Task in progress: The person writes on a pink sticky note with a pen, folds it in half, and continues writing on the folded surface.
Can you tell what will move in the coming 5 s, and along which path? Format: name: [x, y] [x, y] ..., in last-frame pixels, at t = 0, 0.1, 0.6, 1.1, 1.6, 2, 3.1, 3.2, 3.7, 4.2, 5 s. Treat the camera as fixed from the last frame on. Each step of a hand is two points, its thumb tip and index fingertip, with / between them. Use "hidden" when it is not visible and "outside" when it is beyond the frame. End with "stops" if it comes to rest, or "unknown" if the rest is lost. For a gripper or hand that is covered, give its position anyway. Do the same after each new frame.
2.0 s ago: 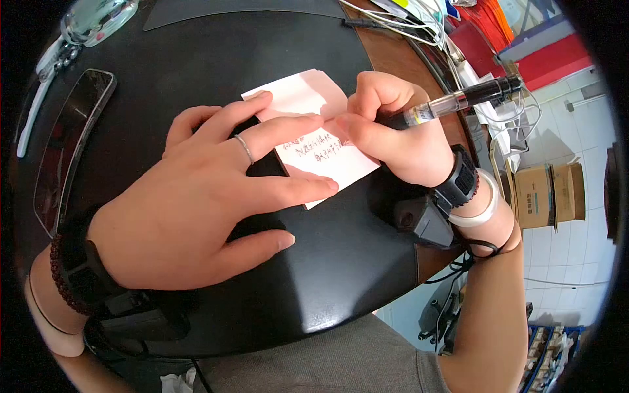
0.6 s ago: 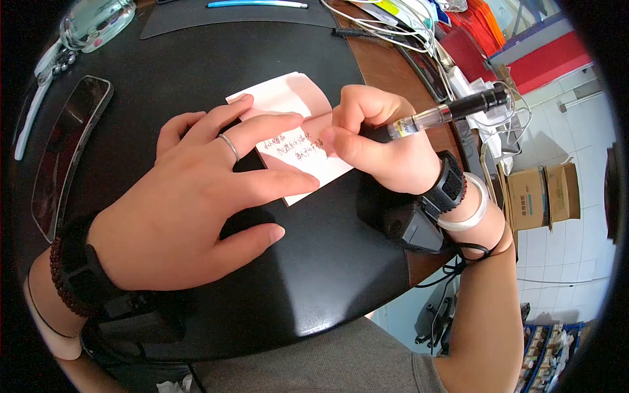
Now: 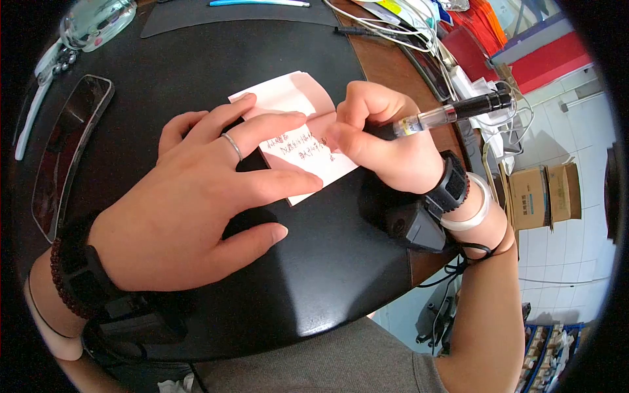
pink sticky note pad: [296, 137] [296, 137] [295, 136] [297, 137] [296, 136] [296, 136] [297, 134] [296, 134] [294, 132] [283, 116] [283, 125]
black and clear pen: [426, 121] [427, 119] [427, 117] [429, 113] [429, 111] [429, 110] [430, 104] [431, 103] [433, 97] [435, 141] [420, 121]
right hand: [329, 137]/[366, 138] [328, 133]/[368, 138] [329, 134]/[369, 138] [331, 132]/[373, 136] [332, 127]/[374, 133] [333, 129]/[375, 134] [334, 116]/[377, 131] [333, 117]/[377, 130] [341, 108]/[378, 124] [335, 153]/[351, 153] [319, 138]/[353, 141]

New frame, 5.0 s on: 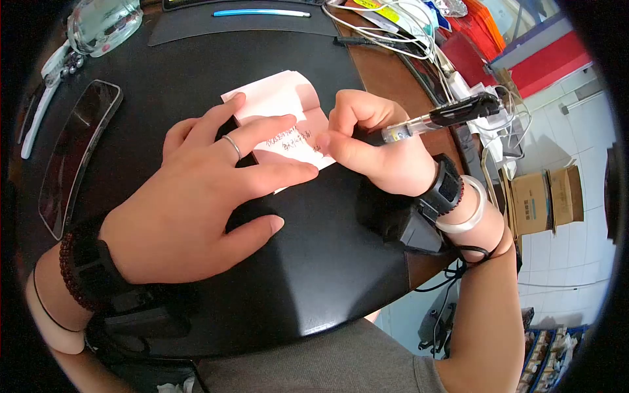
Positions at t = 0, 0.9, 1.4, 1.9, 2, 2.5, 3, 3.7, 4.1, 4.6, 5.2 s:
pink sticky note pad: [283, 132] [283, 130] [283, 129] [287, 130] [289, 130] [289, 129] [291, 129] [294, 132] [296, 138] [300, 138] [305, 144]
black and clear pen: [413, 127] [414, 123] [415, 121] [411, 119] [410, 119] [412, 115] [411, 115] [427, 100] [420, 112] [406, 122] [391, 128]
right hand: [317, 145]/[349, 147] [323, 140]/[360, 143] [324, 140]/[359, 144] [329, 134]/[364, 141] [330, 132]/[365, 139] [331, 129]/[366, 138] [335, 132]/[367, 139] [350, 85]/[369, 110] [369, 71]/[345, 83] [342, 113]/[326, 100] [326, 144]/[326, 106]

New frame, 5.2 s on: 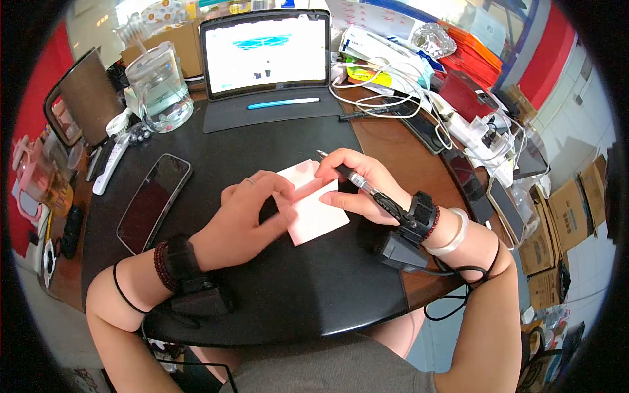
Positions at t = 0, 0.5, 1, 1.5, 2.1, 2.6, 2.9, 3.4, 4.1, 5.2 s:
pink sticky note pad: [312, 203] [319, 210] [324, 210] [326, 218] [320, 217] stops
black and clear pen: [366, 186] [362, 177] [363, 176] [369, 190] [367, 192] [357, 196] [357, 195] [358, 194] stops
left hand: [285, 219]/[286, 196] [303, 251]/[304, 175] [298, 257]/[312, 220] [299, 274]/[327, 240] [294, 276]/[323, 243] [286, 276]/[314, 246] [287, 273]/[314, 245] [294, 272]/[323, 243] stops
right hand: [324, 202]/[321, 179] [325, 183]/[326, 163] [329, 182]/[328, 162] [343, 176]/[318, 173] [314, 205]/[342, 206] [313, 209]/[336, 211] [313, 209]/[338, 210] [315, 206]/[340, 208] [316, 206]/[341, 207] [318, 202]/[341, 205]

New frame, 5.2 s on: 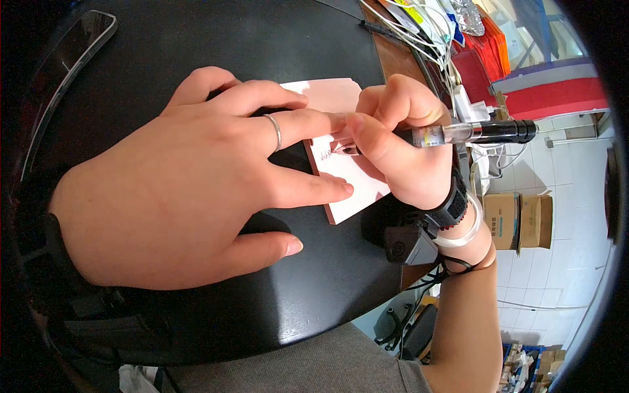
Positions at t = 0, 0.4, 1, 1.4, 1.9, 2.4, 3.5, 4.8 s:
black and clear pen: [436, 136] [436, 138] [438, 138] [438, 135] [439, 136] [446, 127] [440, 146] [438, 144]
right hand: [345, 122]/[382, 141] [345, 125]/[384, 144] [346, 128]/[387, 144] [348, 122]/[386, 139] [348, 125]/[387, 143] [372, 107]/[397, 122] [346, 140]/[381, 149] [345, 142]/[377, 149]

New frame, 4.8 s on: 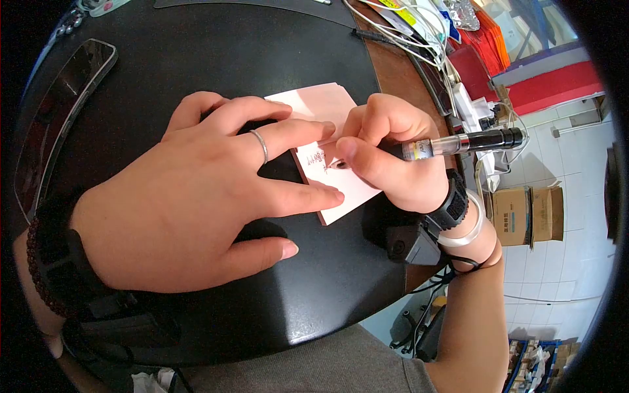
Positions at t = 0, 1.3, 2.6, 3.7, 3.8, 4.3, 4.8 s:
black and clear pen: [428, 148] [432, 147] [433, 143] [435, 141] [435, 140] [438, 138] [437, 135]
right hand: [338, 153]/[369, 158] [343, 147]/[375, 154] [344, 144]/[376, 152] [347, 141]/[379, 149] [347, 141]/[380, 149] [354, 136]/[384, 147] [354, 134]/[384, 145]

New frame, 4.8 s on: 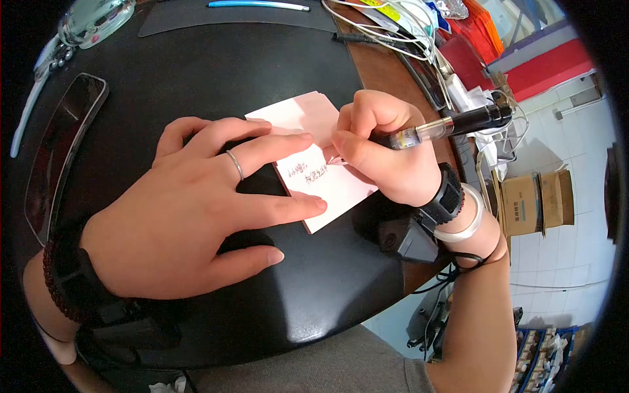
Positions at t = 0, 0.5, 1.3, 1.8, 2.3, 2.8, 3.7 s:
black and clear pen: [419, 135] [420, 134] [421, 130] [423, 130] [424, 129] [416, 149] [415, 146]
right hand: [333, 142]/[364, 150] [333, 147]/[368, 151] [339, 138]/[372, 146] [342, 137]/[373, 148] [339, 139]/[370, 148] [322, 158]/[360, 162] [325, 158]/[360, 164]

